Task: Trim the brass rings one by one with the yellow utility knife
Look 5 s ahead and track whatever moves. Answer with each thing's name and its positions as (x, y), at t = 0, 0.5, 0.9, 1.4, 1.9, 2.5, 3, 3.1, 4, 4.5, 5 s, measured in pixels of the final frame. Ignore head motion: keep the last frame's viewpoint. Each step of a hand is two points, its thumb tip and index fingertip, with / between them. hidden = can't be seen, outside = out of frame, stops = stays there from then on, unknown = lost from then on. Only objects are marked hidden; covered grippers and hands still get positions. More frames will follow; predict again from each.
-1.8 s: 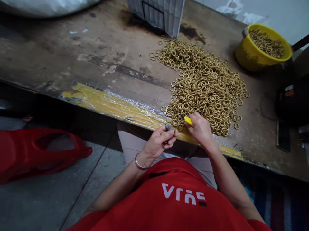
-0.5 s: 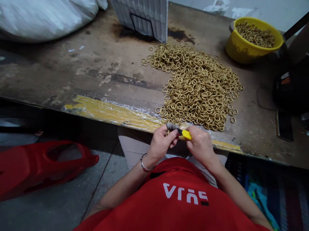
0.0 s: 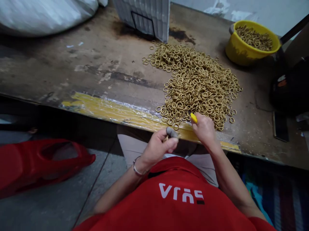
yellow utility knife: (194, 118) (180, 128) (192, 130) (186, 136) (179, 125) (192, 130) (193, 136) (190, 138) (181, 116) (190, 118) (185, 131)
handful of brass rings: (162, 136) (158, 139) (167, 145) hidden hidden (168, 142) hidden hidden hidden (163, 134) hidden
left hand: (176, 138)/(171, 141) (163, 128)/(163, 133) (178, 135)/(178, 136) (180, 136)/(178, 136) (164, 133)/(162, 137) (178, 130)/(177, 137) (183, 135)/(180, 138) (184, 134)/(180, 138) (178, 137)/(176, 141) (169, 123)/(171, 126) (181, 128)/(177, 131)
right hand: (192, 121)/(190, 122) (178, 130)/(178, 132) (181, 131)/(182, 135) (190, 136)/(184, 134) (180, 126)/(180, 125) (181, 132)/(185, 137) (192, 137)/(187, 135) (193, 139)/(187, 136) (185, 118)/(181, 115) (180, 120)/(180, 122) (190, 133)/(182, 127)

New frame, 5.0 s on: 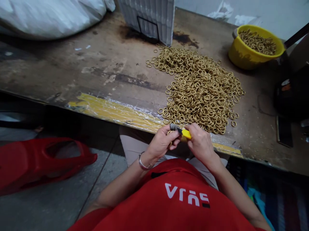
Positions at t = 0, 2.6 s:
yellow utility knife: (186, 134) (194, 141)
right hand: (191, 136)/(184, 130) (196, 142)/(190, 138)

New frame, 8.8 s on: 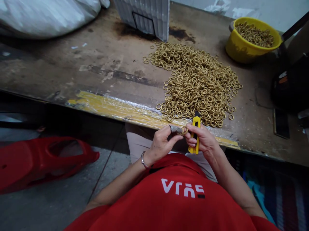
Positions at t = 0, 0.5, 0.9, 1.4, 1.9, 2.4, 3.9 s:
yellow utility knife: (196, 132) (191, 124) (185, 131) (177, 129) (182, 115) (188, 122) (186, 123)
left hand: (181, 136)/(182, 132) (179, 130)/(180, 128) (177, 128)/(177, 131) (174, 134)/(174, 136) (167, 127)/(168, 129) (179, 130)/(178, 127) (175, 130)/(174, 126)
right hand: (187, 126)/(186, 131) (180, 121)/(184, 129) (185, 132)/(183, 133) (184, 126)/(183, 126) (182, 118)/(181, 119) (176, 120)/(180, 128) (175, 121)/(180, 125)

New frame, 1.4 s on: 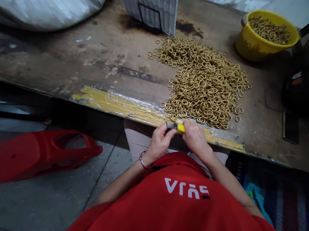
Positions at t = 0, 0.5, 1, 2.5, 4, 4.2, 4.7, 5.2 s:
yellow utility knife: (181, 128) (187, 115) (193, 123) (191, 124) (181, 120) (176, 121) (194, 117) (197, 121)
left hand: (178, 134)/(178, 137) (171, 127)/(172, 129) (183, 131)/(183, 128) (180, 130)/(178, 126) (170, 137)/(167, 142) (161, 131)/(160, 134) (175, 122)/(173, 125) (187, 127)/(188, 128)
right hand: (189, 126)/(187, 126) (186, 117)/(185, 119) (181, 121)/(185, 128) (180, 121)/(184, 125) (183, 121)/(181, 120) (180, 122)/(177, 121) (183, 115)/(185, 119) (187, 118)/(186, 121)

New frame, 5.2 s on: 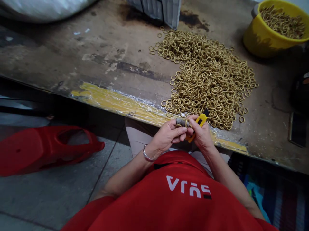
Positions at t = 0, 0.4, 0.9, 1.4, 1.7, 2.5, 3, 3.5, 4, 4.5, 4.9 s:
yellow utility knife: (200, 123) (191, 129) (202, 114) (204, 126) (202, 128) (188, 131) (169, 117) (188, 120) (189, 126) (184, 127) (182, 118)
brass ring: hidden hidden hidden hidden hidden hidden hidden (174, 122) (180, 126) hidden hidden
left hand: (190, 129)/(190, 130) (187, 126)/(181, 127) (186, 133)/(183, 135) (184, 134)/(180, 134) (184, 129)/(180, 130) (181, 131)/(180, 132) (157, 135)/(160, 134) (173, 127)/(169, 126) (179, 129)/(178, 132) (182, 137)/(178, 138) (172, 128)/(171, 130)
right hand: (190, 119)/(188, 121) (195, 131)/(190, 127) (206, 119)/(202, 118) (189, 126)/(188, 124) (189, 129)/(187, 129) (195, 131)/(190, 129) (175, 118)/(171, 116) (175, 119)/(180, 122) (184, 127)/(186, 132) (194, 127)/(190, 125) (188, 120)/(185, 120)

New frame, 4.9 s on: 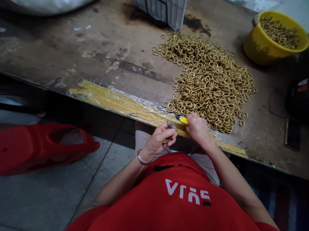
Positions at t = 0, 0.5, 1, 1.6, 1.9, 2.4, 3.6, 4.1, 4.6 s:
yellow utility knife: (183, 120) (197, 131) (191, 135) (184, 115) (203, 114) (205, 130) (206, 124) (211, 131) (205, 133)
handful of brass rings: (166, 140) hidden hidden (168, 134) (171, 133) hidden (180, 133) (174, 131) hidden
brass ring: hidden hidden hidden hidden (191, 118) (193, 125) hidden hidden hidden
left hand: (176, 130)/(173, 133) (186, 134)/(182, 134) (188, 137)/(184, 139) (175, 126)/(174, 131) (180, 124)/(176, 128) (196, 129)/(191, 127) (192, 137)/(189, 134) (186, 134)/(183, 131) (192, 136)/(187, 136)
right hand: (189, 123)/(187, 122) (189, 132)/(189, 136) (197, 135)/(192, 132) (190, 116)/(186, 115) (195, 115)/(194, 118) (197, 124)/(196, 127) (201, 124)/(199, 128) (198, 128)/(195, 128) (196, 131)/(192, 128)

